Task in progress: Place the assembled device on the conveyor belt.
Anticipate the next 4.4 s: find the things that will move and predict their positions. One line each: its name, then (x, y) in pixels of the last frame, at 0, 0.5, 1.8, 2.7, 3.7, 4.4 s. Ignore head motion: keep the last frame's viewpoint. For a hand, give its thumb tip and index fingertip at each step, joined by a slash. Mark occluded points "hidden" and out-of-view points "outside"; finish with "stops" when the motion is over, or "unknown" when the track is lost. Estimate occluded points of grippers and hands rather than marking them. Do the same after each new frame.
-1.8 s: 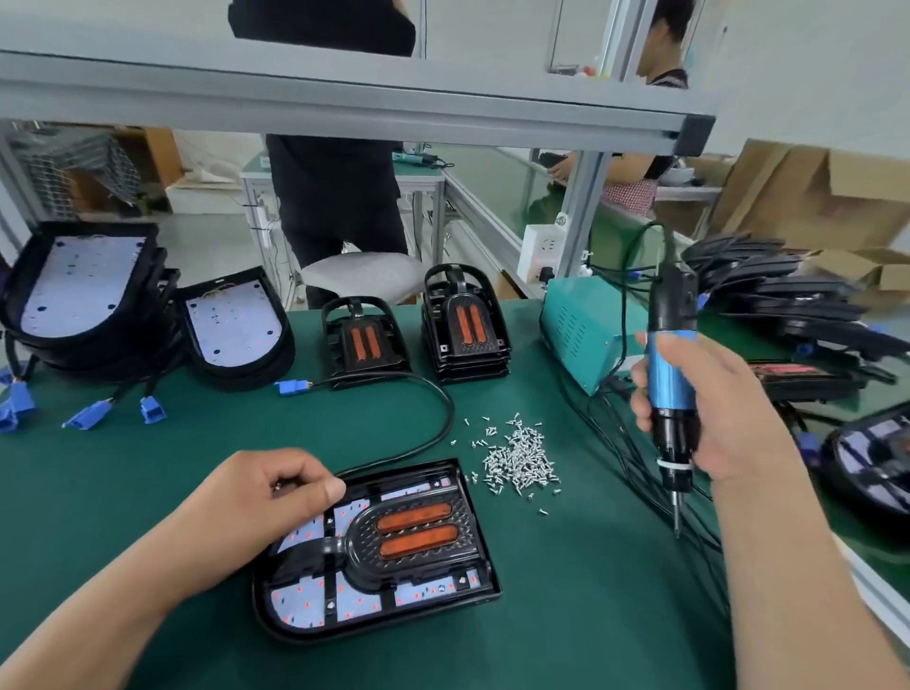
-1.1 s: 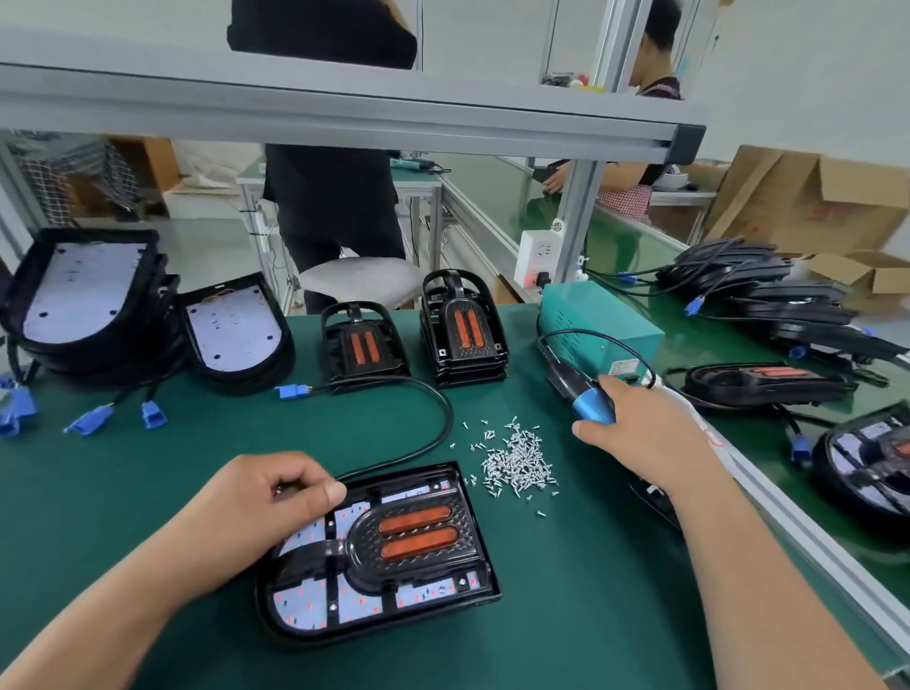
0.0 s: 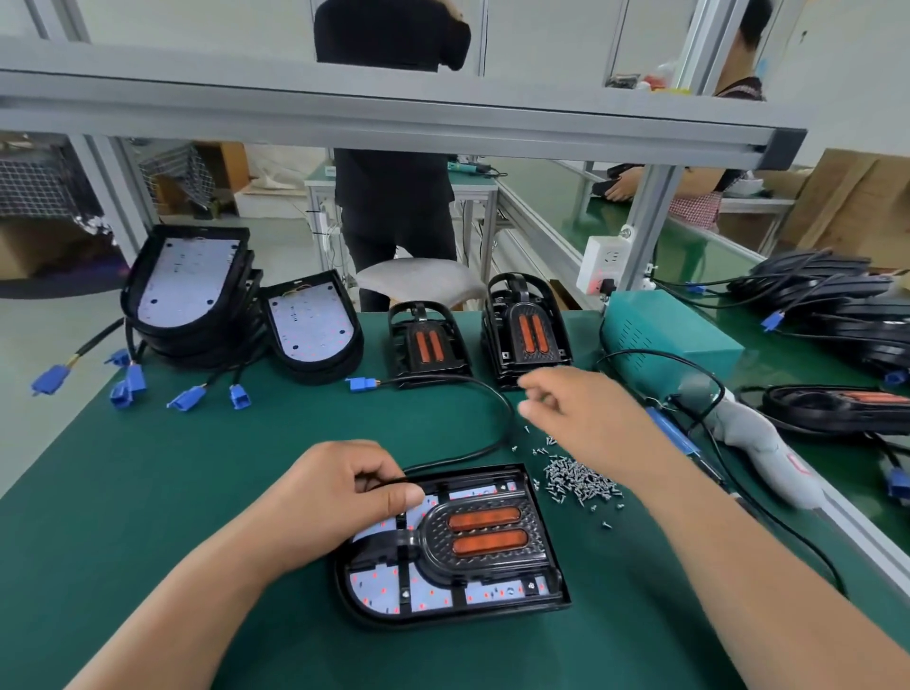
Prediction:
assembled black lamp with orange strips: (452, 548) (455, 545) (446, 503) (599, 418) outside outside
left hand: (419, 491)/(397, 499) (415, 488)/(393, 499) (401, 455)/(375, 477) (332, 397)/(362, 434) (363, 419)/(387, 447) (329, 391)/(349, 454)
right hand: (523, 402)/(519, 386) (490, 400)/(482, 391) (452, 432)/(457, 448) (669, 373)/(652, 366) outside outside

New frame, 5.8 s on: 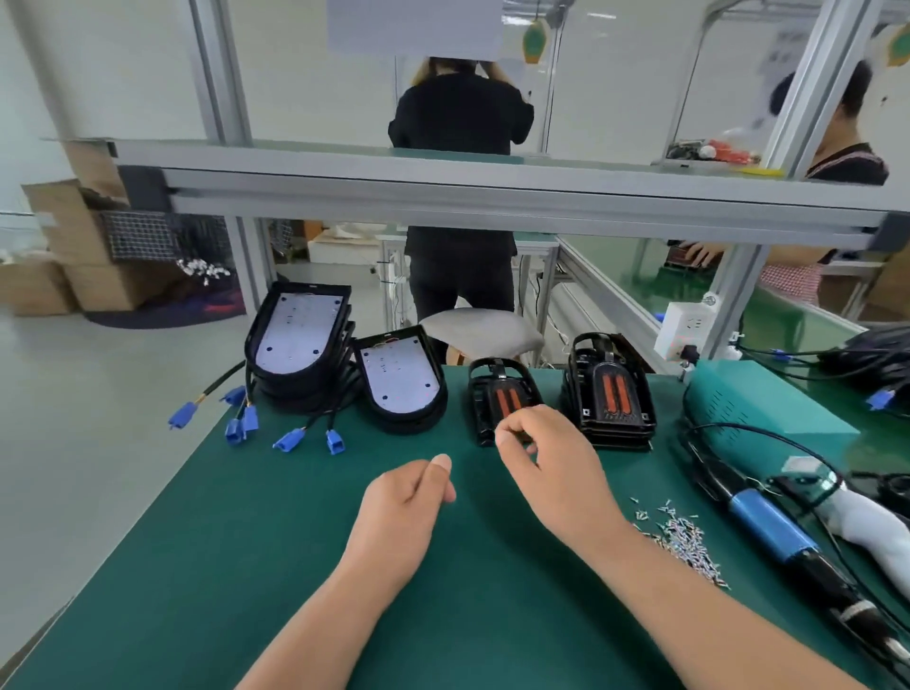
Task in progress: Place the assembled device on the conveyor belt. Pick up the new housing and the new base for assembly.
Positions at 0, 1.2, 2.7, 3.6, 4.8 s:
black base with white LED board and cable: (400, 376) (431, 369) (542, 582) (553, 634) (559, 643)
left hand: (440, 457)/(443, 500) (427, 434)/(426, 448) (476, 522)/(441, 538) (488, 558)/(452, 565) (491, 555)/(458, 579)
right hand: (505, 435)/(500, 445) (474, 383)/(471, 385) (603, 482)/(572, 465) (566, 479)/(542, 464) (607, 410)/(614, 369)

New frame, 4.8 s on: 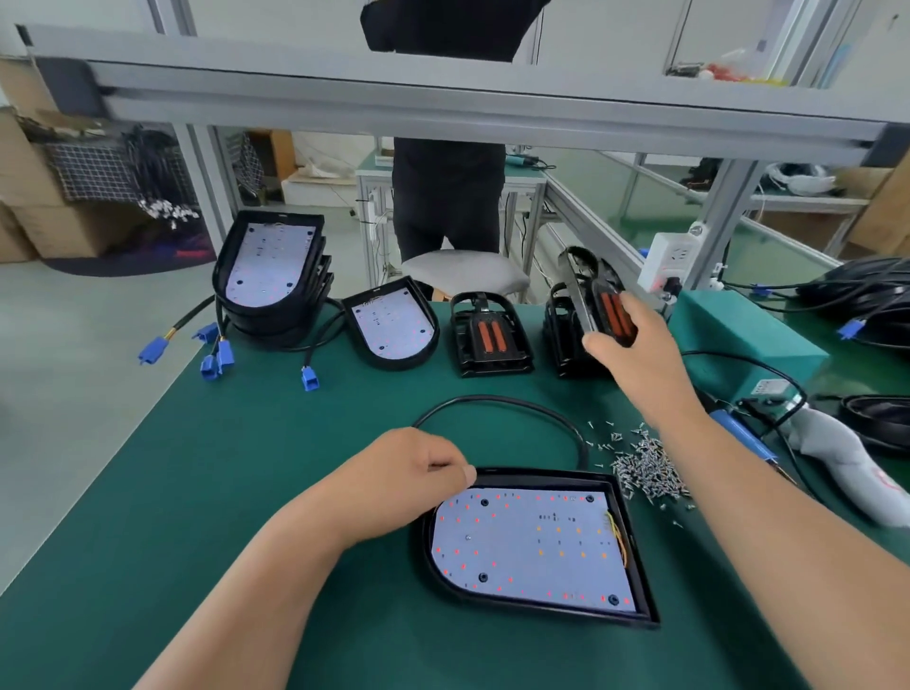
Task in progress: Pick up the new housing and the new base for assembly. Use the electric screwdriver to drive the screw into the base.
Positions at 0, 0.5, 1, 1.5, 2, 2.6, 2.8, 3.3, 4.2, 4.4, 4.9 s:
blue and black electric screwdriver: (744, 437) (744, 437) (744, 437) (744, 437) (744, 437) (738, 441) (740, 422) (728, 349) (670, 345) (673, 357) (635, 351)
black base with white LED board and cable: (535, 546) (536, 547) (540, 547) (537, 553) (543, 520) stops
black housing cover with orange strips: (603, 307) (559, 470) (567, 525) (550, 536) (557, 502) (560, 512) stops
left hand: (471, 472)/(440, 495) (462, 474)/(456, 500) (448, 475)/(453, 501) (476, 495)/(455, 506) (463, 478)/(444, 489) (429, 431)/(451, 440) (423, 422)/(439, 403) (432, 421)/(448, 413) (458, 418)/(466, 422) (468, 434)/(481, 432) (475, 447)/(487, 438)
right hand: (588, 336)/(596, 296) (634, 539)/(572, 447) (671, 601)/(582, 516) (585, 562)/(532, 527) (678, 445)/(675, 420) (738, 469)/(767, 475) (730, 449)/(735, 443) (702, 336)/(689, 342) (659, 300)/(644, 316) (658, 315)/(653, 328) (616, 312)/(610, 324)

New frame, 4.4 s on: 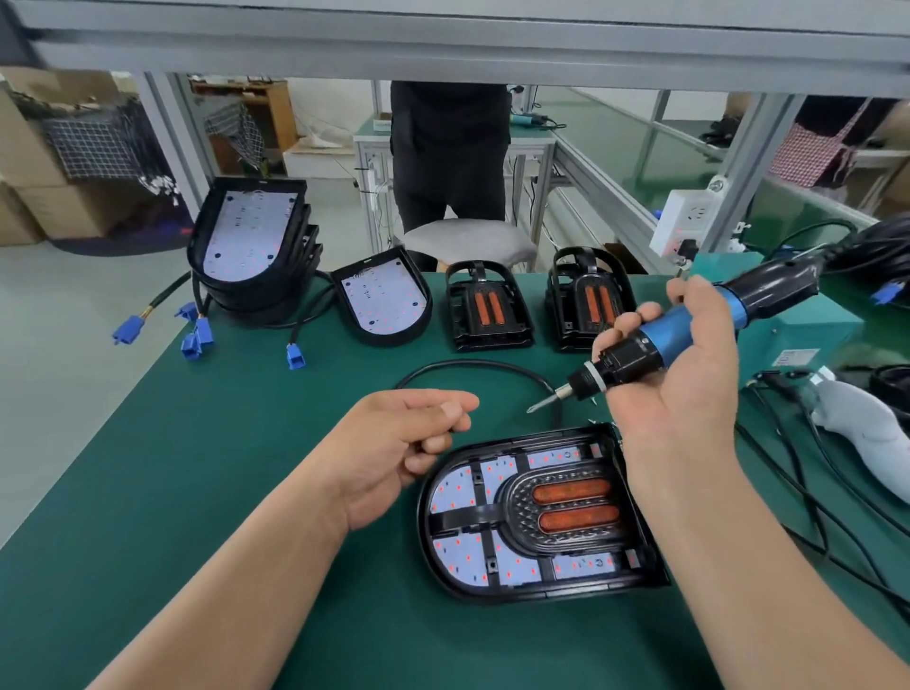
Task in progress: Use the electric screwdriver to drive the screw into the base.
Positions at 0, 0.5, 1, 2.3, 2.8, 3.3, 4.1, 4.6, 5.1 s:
blue and black electric screwdriver: (685, 327) (641, 321) (638, 327) (646, 333) (634, 339) (638, 331) (644, 331) (611, 331) (601, 335)
small silver screw: hidden (475, 417) (480, 420) (490, 431) (480, 433) (481, 432) (487, 439) (488, 467) (486, 472)
left hand: (458, 414)/(472, 412) (465, 428)/(477, 419) (465, 432)/(477, 420) (442, 442)/(459, 438) (478, 455)/(485, 443) (475, 443)/(482, 448) (462, 460)/(470, 449) (448, 461)/(454, 471) (448, 463)/(454, 474)
right hand: (670, 280)/(664, 294) (620, 278)/(614, 291) (617, 285)/(613, 296) (639, 288)/(622, 301) (629, 291)/(613, 305) (621, 287)/(615, 293) (630, 287)/(617, 298) (573, 305)/(578, 292) (560, 310)/(569, 293)

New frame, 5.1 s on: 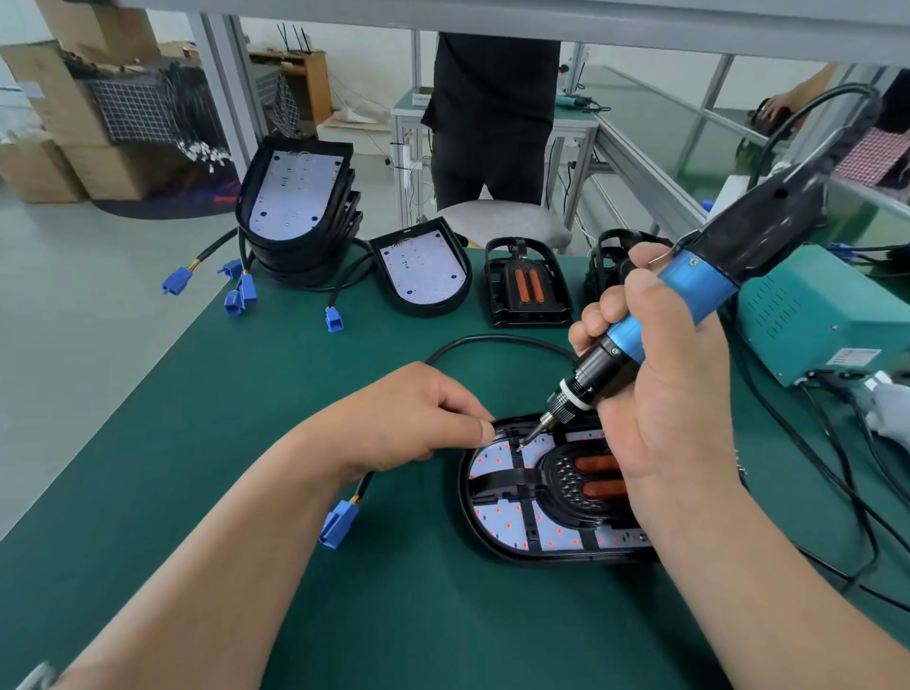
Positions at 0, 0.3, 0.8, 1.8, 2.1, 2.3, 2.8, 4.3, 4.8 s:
blue and black electric screwdriver: (675, 303) (672, 301) (629, 309) (704, 294) (703, 300) (703, 302) (711, 307) (724, 302) (718, 301)
left hand: (486, 432)/(492, 443) (494, 433)/(498, 442) (491, 432)/(496, 444) (466, 412)/(489, 415) (466, 405)/(491, 398) (476, 384)/(483, 396) (481, 392)/(505, 399) (496, 405)/(513, 400) (498, 413)/(514, 405)
right hand: (622, 281)/(631, 266) (616, 281)/(624, 264) (561, 306)/(581, 268) (642, 276)/(648, 240) (654, 274)/(658, 249) (657, 276)/(661, 253) (671, 275)/(673, 256) (699, 262)/(689, 249) (696, 263)/(684, 250)

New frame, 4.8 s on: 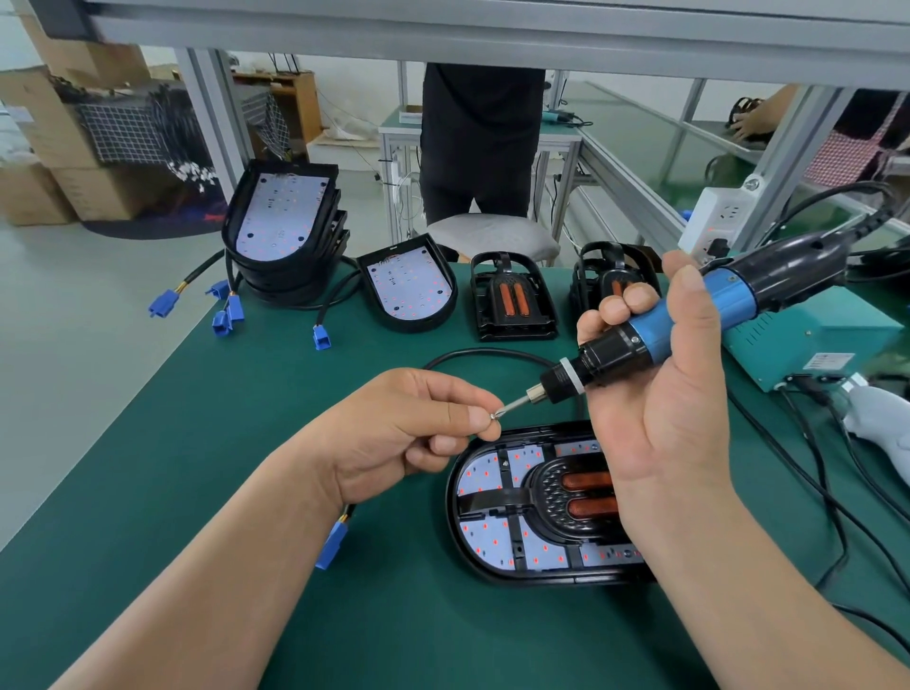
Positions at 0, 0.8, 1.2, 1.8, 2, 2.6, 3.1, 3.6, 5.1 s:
blue and black electric screwdriver: (688, 313) (669, 328) (682, 323) (689, 332) (669, 338) (644, 351) (631, 370) (727, 332) (734, 327)
small silver screw: (492, 417) (492, 409) (497, 412) (526, 504) (533, 518) (525, 535) (528, 546) (519, 548) (519, 548)
left hand: (482, 427)/(498, 419) (482, 419)/(495, 406) (481, 421)/(477, 434) (481, 442)/(475, 451) (481, 441)/(478, 450) (481, 442)/(479, 451) (483, 445)/(467, 462) (480, 441)/(475, 451) (472, 400)/(493, 399)
right hand: (665, 277)/(655, 265) (659, 287)/(641, 296) (671, 282)/(651, 295) (642, 313)/(637, 297) (616, 329)/(607, 305) (587, 350)/(573, 313) (568, 397)/(565, 346) (659, 339)/(645, 289) (688, 303)/(689, 283)

